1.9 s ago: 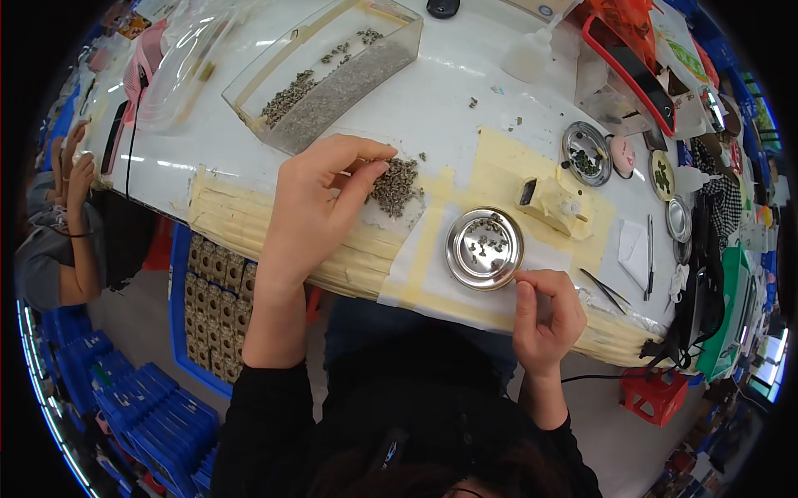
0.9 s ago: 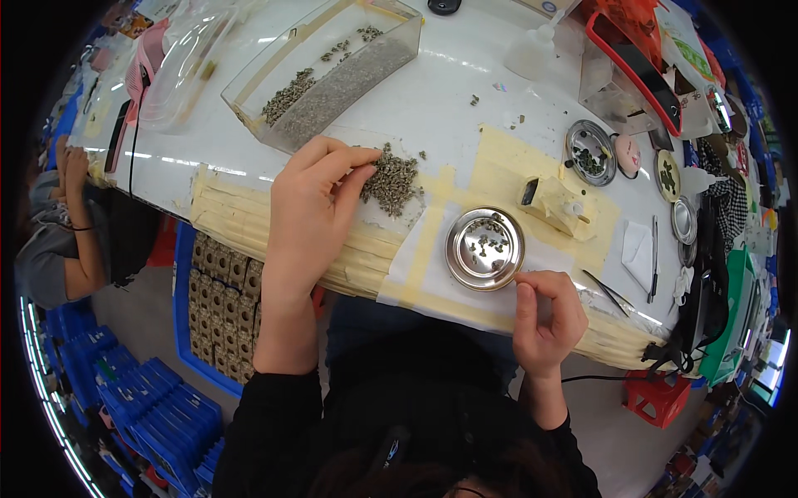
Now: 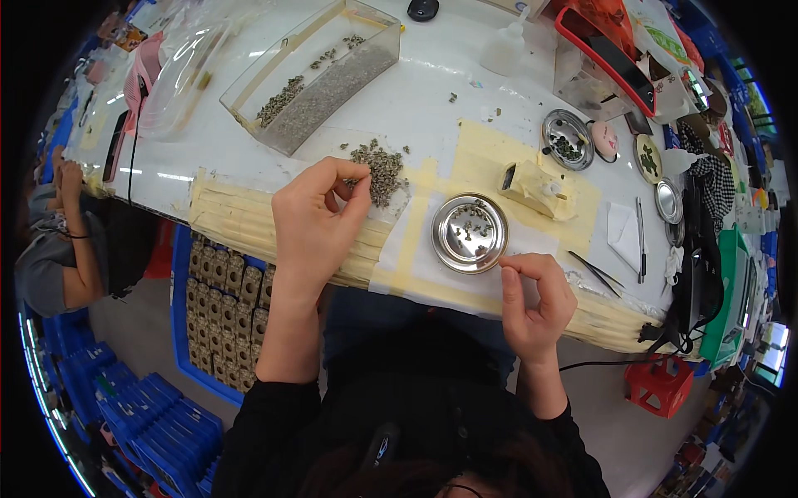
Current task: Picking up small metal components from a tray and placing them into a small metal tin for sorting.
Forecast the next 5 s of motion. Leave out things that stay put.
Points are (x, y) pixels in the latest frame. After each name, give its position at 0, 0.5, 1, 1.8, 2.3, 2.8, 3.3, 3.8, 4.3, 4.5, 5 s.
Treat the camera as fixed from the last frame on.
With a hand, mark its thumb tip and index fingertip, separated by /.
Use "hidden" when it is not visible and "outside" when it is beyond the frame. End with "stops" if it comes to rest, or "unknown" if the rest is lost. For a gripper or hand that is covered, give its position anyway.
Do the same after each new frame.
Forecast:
small metal component: (368, 177) (449, 234) hidden hidden (476, 258) (478, 255) (480, 245) (480, 250) (483, 260) (488, 265) (493, 266)
left hand: (362, 184)/(362, 168) (437, 242)/(430, 201) (453, 247)/(481, 203) (459, 256)/(483, 185) (462, 263)/(471, 246) (462, 265)/(467, 236) (462, 256)/(470, 235) (464, 252)/(474, 236) (463, 261)/(478, 246) (466, 271)/(481, 254) (475, 270)/(495, 244)
right hand: (504, 267)/(507, 261) (473, 258)/(479, 248) (461, 255)/(473, 247) (475, 254)/(479, 252) (481, 254)/(478, 255) (481, 257)/(492, 252) (490, 257)/(497, 245) (487, 262)/(485, 247) (490, 261)/(487, 258) (493, 260)/(484, 262) (503, 256)/(481, 264)

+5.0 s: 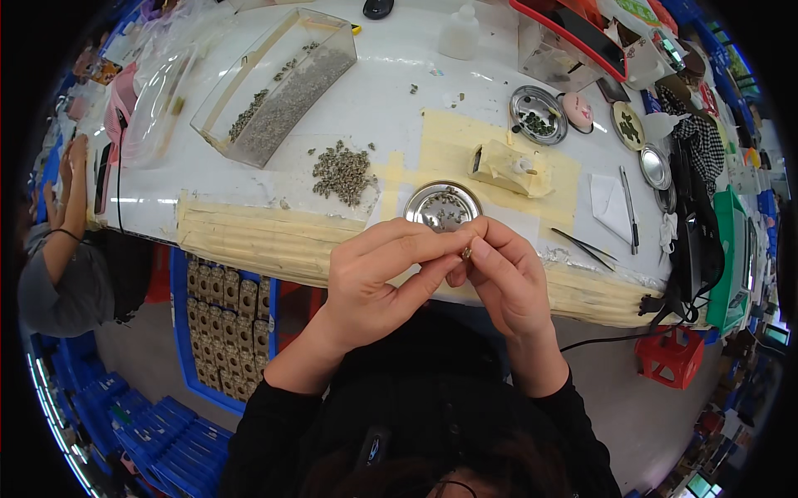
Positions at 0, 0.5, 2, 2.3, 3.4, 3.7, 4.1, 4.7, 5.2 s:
small metal component: (466, 253) (464, 255) (461, 254) (460, 252) (460, 256) (460, 256) (460, 255) (452, 233) hidden
left hand: (449, 259)/(464, 230) (450, 261)/(458, 242) (445, 256)/(453, 244) (442, 256)/(452, 240) (442, 261)/(452, 246) (441, 261)/(451, 246) (441, 260)/(448, 247) (441, 241)/(443, 230) (344, 192)/(346, 179)
right hand: (476, 241)/(456, 251) (466, 250)/(469, 252) (470, 250)/(458, 245) (469, 252)/(459, 245) (469, 255)/(458, 251) (469, 254)/(460, 249) (470, 254)/(459, 249) (518, 236)/(513, 232) (515, 239)/(514, 234)

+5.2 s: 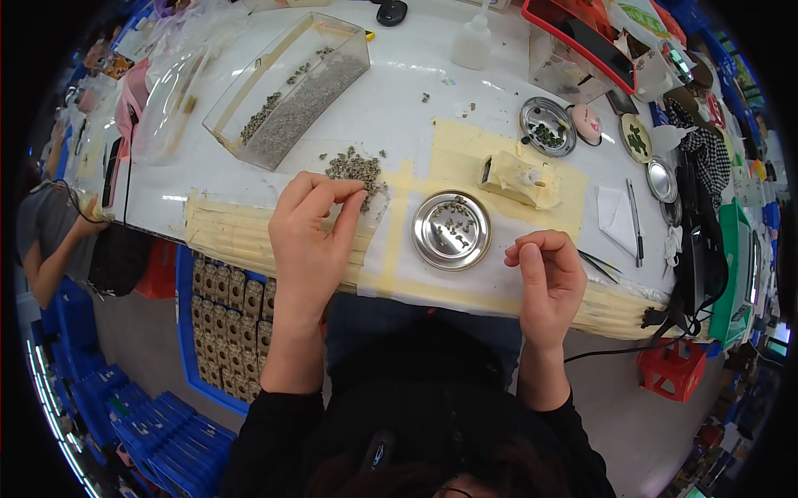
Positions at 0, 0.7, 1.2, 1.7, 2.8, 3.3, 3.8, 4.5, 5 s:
small metal component: hidden hidden hidden (470, 220) (473, 241) (470, 242) (471, 246) stops
left hand: (355, 197)/(357, 184) (387, 157)/(382, 153) (403, 154)/(388, 150) (449, 217)/(461, 211) (459, 252)/(466, 230) (455, 247)/(461, 229) (459, 254)/(466, 233) (455, 246)/(466, 239) (463, 263)/(464, 242)
right hand: (522, 248)/(521, 243) (523, 250)/(522, 245) (523, 248)/(522, 243) (483, 248)/(492, 237) (478, 241)/(489, 238) (473, 246)/(481, 234) (476, 254)/(475, 245) (479, 243)/(490, 236) (478, 252)/(475, 246)

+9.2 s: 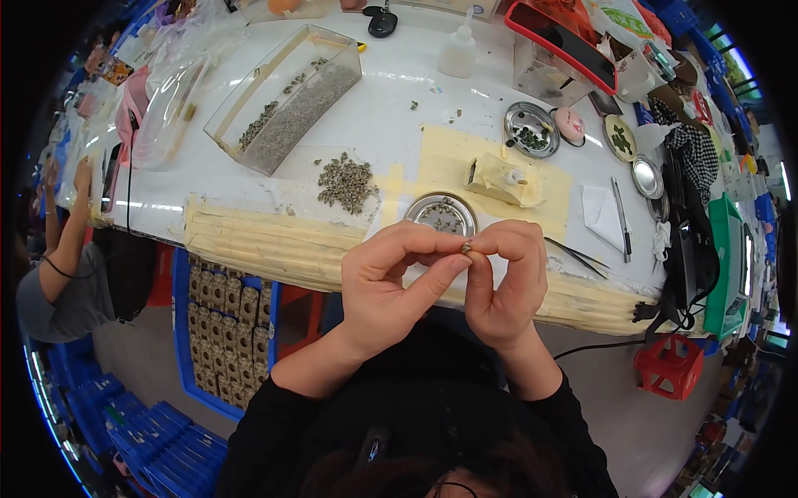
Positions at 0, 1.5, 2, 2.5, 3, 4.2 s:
needle applicator with tan handle: (521, 182) (521, 182) (521, 182) (534, 178) (522, 233) (515, 236)
small metal component: (466, 248) (467, 252) (460, 225) (457, 220) (473, 237) hidden
left hand: (457, 265)/(457, 240) (456, 264)/(461, 245) (447, 241)/(450, 224) (444, 231)/(447, 216) (463, 247)/(464, 231) unknown
right hand: (463, 244)/(476, 242) (474, 259)/(474, 242) (525, 216)/(532, 199) (538, 190)/(550, 182) (546, 234)/(536, 217) (539, 236)/(530, 222)

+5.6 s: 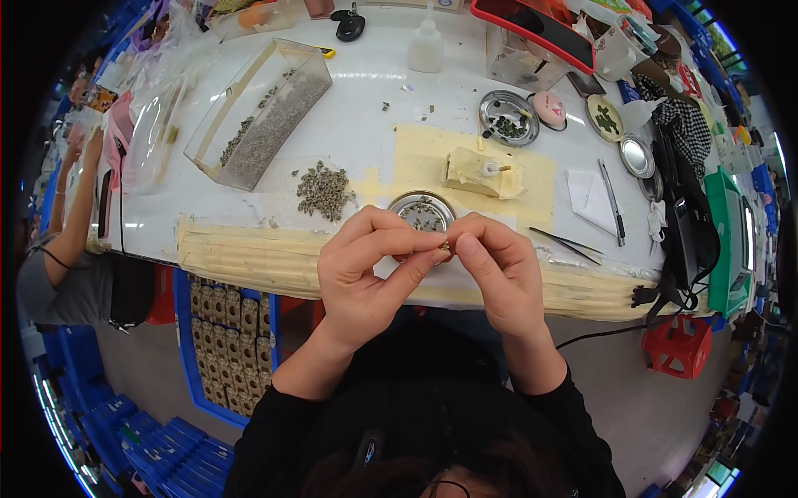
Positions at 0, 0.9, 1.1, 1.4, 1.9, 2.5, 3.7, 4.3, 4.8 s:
right hand: (463, 243)/(440, 245) (451, 240)/(456, 238) (451, 244)/(452, 242) (452, 248)/(449, 244) (452, 252)/(443, 249) (454, 250)/(450, 249) (457, 256)/(448, 251) (454, 246)/(445, 244) (459, 248)/(440, 250)

